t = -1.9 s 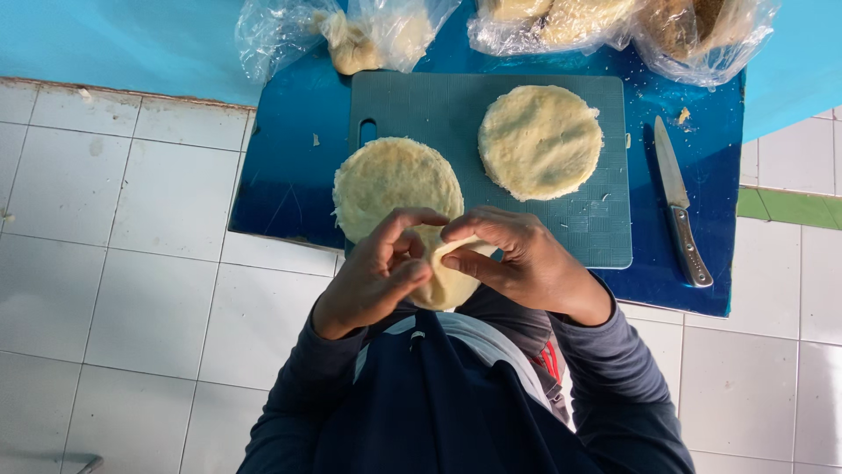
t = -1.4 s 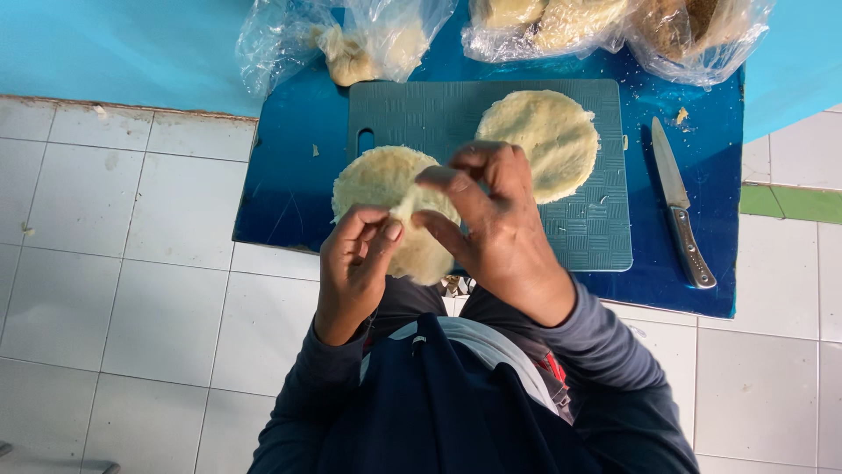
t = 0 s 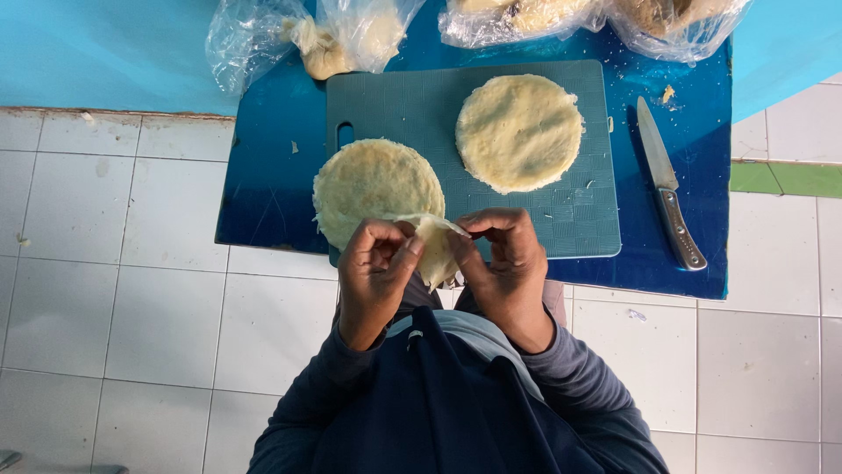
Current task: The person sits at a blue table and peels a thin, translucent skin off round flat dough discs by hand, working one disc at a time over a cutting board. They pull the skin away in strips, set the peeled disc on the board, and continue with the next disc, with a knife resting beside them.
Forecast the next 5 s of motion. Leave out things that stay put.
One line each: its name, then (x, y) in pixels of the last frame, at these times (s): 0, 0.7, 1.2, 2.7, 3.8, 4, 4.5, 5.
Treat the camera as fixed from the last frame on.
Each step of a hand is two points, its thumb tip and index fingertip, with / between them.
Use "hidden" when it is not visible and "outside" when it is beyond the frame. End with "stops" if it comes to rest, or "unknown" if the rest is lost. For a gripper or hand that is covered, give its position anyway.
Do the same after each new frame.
thin translucent dough wrapper: (441, 248) (438, 224) (443, 238) (458, 231) (459, 216) (444, 232) (443, 241) (494, 231)
thin translucent dough wrapper: (426, 248) (414, 213) (423, 238) (409, 235) (396, 221) (398, 224) (359, 219) (337, 212)
left hand: (417, 243)/(404, 239) (429, 243)/(406, 234) (414, 234)/(410, 210) (398, 218)/(389, 211) (375, 208)/(367, 205) (385, 211)/(384, 200) (303, 200)/(302, 194) (271, 200)/(275, 188)
right hand: (455, 239)/(474, 224) (454, 244)/(451, 211) (460, 226)/(465, 216) (503, 202)/(490, 203) (487, 204)/(491, 192) (468, 223)/(476, 204) (471, 227)/(471, 221) (547, 207)/(546, 189)

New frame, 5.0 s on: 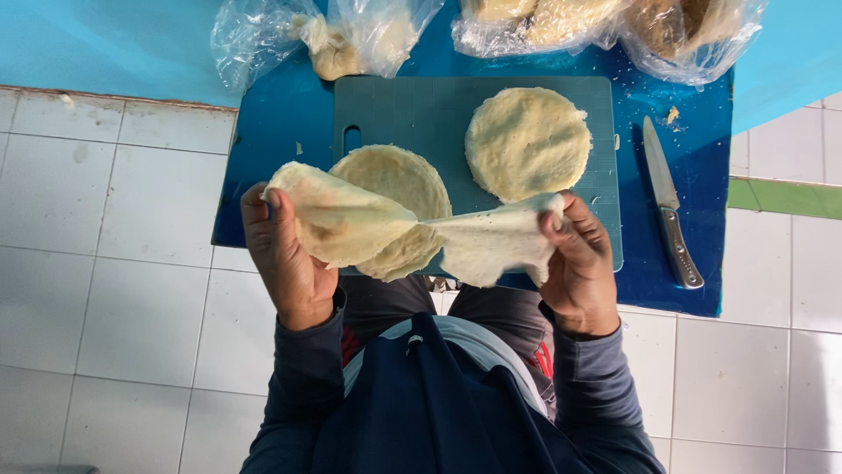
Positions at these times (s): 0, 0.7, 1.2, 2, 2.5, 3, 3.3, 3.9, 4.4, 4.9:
stack of round dough wrappers: (395, 191) (395, 191) (395, 191) (395, 191) (395, 191) (395, 191) (386, 210) (377, 197) (394, 198) (386, 187)
thin translucent dough wrapper: (495, 241) (539, 126) (530, 139) hidden hidden hidden hidden hidden hidden hidden
thin translucent dough wrapper: (339, 217) (314, 230) (334, 228) (552, 153) (520, 146) (528, 145) stops
left hand: (271, 201)/(274, 188) (264, 213)/(265, 203) (294, 211)/(293, 198) (515, 111)/(513, 93) (521, 79)/(509, 77) (454, 80)/(441, 72) (336, 185)/(324, 175) (325, 203)/(320, 195) (341, 204)/(354, 182) (377, 219)/(356, 171)
right hand: (548, 219)/(547, 201) (514, 168)/(514, 151) (488, 208)/(505, 167) (604, 132)/(606, 126) (559, 105)/(560, 106) (559, 134)/(579, 101) (432, 284)/(420, 240) (408, 243)/(410, 228) (430, 245)/(425, 235) (441, 236)/(426, 228)

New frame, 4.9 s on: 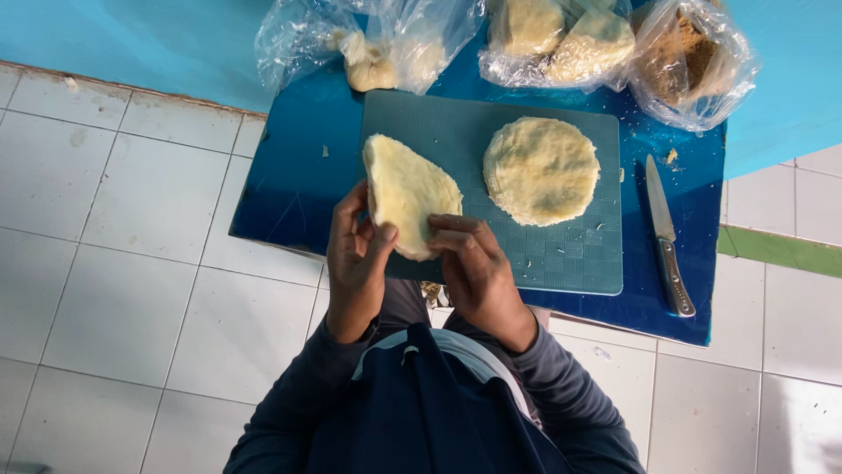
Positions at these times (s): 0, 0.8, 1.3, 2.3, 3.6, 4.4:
stack of round dough wrappers: (410, 195) (434, 209) (435, 212) (432, 210) (427, 205) (423, 206)
left hand: (389, 226)/(371, 179) (419, 258)/(417, 231) (427, 266)/(419, 234) (424, 268)/(417, 230) (415, 258)/(399, 221) (406, 259)/(395, 211)
right hand: (448, 249)/(436, 239) (447, 260)/(445, 250) (437, 282)/(447, 259) (435, 292)/(444, 268) (449, 235)/(463, 229) (444, 228)/(450, 218)

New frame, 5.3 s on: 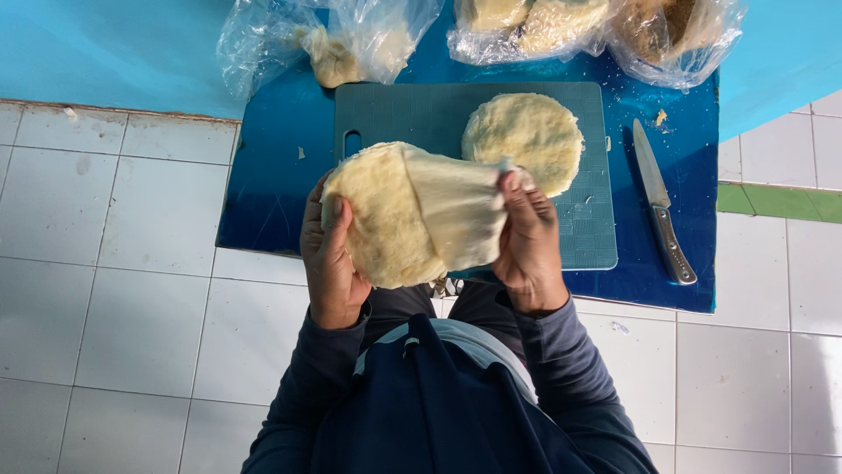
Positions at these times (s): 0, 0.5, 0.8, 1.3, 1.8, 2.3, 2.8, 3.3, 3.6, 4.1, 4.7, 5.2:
stack of round dough wrappers: (378, 217) (389, 207) (392, 207) (399, 206) (417, 203) (423, 203) (432, 202) (427, 208) (422, 209) (419, 207) (419, 214) (411, 222)
thin translucent dough wrapper: (460, 208) (693, 135) (536, 135) (526, 141) stops
left hand: (338, 202)/(339, 172) (339, 204)/(342, 177) (316, 206)/(349, 182) (326, 210)/(360, 184) (383, 231)/(386, 175) (399, 240)/(396, 182) (418, 256)/(419, 205) (405, 250)/(405, 214) (403, 252)/(398, 213) (398, 244)/(386, 228) (403, 254)/(384, 230) (399, 259)/(376, 241)
right hand: (513, 174)/(504, 169) (755, 108)/(734, 92) (513, 168)/(516, 150) (499, 185)/(495, 162) (403, 286)/(418, 246) (431, 265)/(432, 254) (438, 248)/(439, 233) (437, 248)/(437, 244) (436, 242)/(430, 237) (444, 239)/(438, 236) (452, 239)/(459, 229) (441, 248)/(439, 237)

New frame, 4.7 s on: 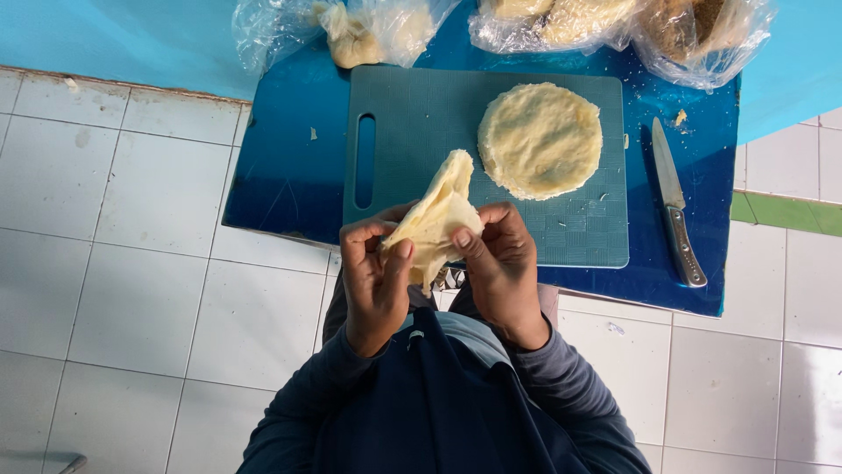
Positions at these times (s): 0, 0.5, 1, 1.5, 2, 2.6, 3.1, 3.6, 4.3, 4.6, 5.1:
stack of round dough wrappers: (429, 204) (420, 211) (420, 218) (414, 197) (407, 185) (395, 209) (394, 220) (362, 214) (345, 209) (343, 212) (350, 210)
thin translucent dough wrapper: (445, 232) (431, 251) (429, 263) (431, 229) (414, 220) (424, 219) (433, 212) (459, 228) (683, 187) (543, 131) (540, 137)
left hand: (411, 243)/(393, 218) (406, 248)/(384, 229) (398, 246)/(377, 234) (383, 244)/(356, 235) (392, 224)/(375, 194) (388, 235)/(373, 205) (382, 236)/(372, 217) (313, 219)/(314, 207) (294, 215)/(295, 195) (294, 221)/(293, 202) (305, 220)/(303, 200)
right hand: (461, 230)/(468, 221) (449, 240)/(447, 229) (436, 238)/(444, 231) (430, 212)/(439, 197) (401, 224)/(407, 210) (392, 237)/(422, 200) (416, 233)/(439, 208) (494, 203)/(493, 204) (743, 155)/(721, 160) (528, 164)/(524, 148) (510, 187)/(517, 164)

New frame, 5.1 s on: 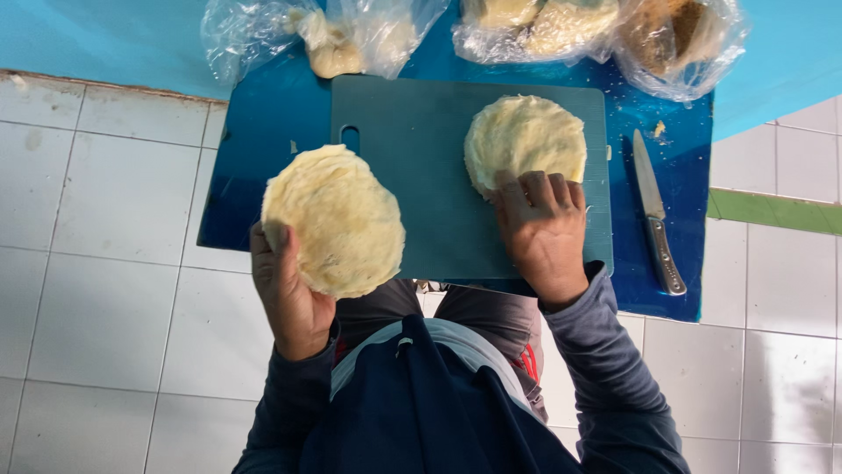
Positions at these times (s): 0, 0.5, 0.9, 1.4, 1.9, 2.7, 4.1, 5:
stack of round dough wrappers: (333, 221) (372, 211) (374, 215) (367, 209) (369, 202) (376, 194) (399, 217) (359, 234)
thin translucent dough wrapper: hidden hidden hidden hidden (387, 234) (387, 233) (425, 243) (430, 237)
left hand: (286, 234)/(283, 211) (323, 226)/(336, 196) (328, 223)/(344, 195) (315, 215)/(332, 188) (323, 217)/(344, 188) (376, 251)/(354, 186) (394, 240)/(385, 210) (326, 244)/(318, 219)
right hand: (495, 195)/(502, 173) (394, 291)/(394, 257) (402, 271)/(402, 261) (408, 281)/(407, 266) (410, 209)/(419, 195) (392, 236)/(390, 209) (422, 218)/(434, 209) (462, 210)/(458, 212)

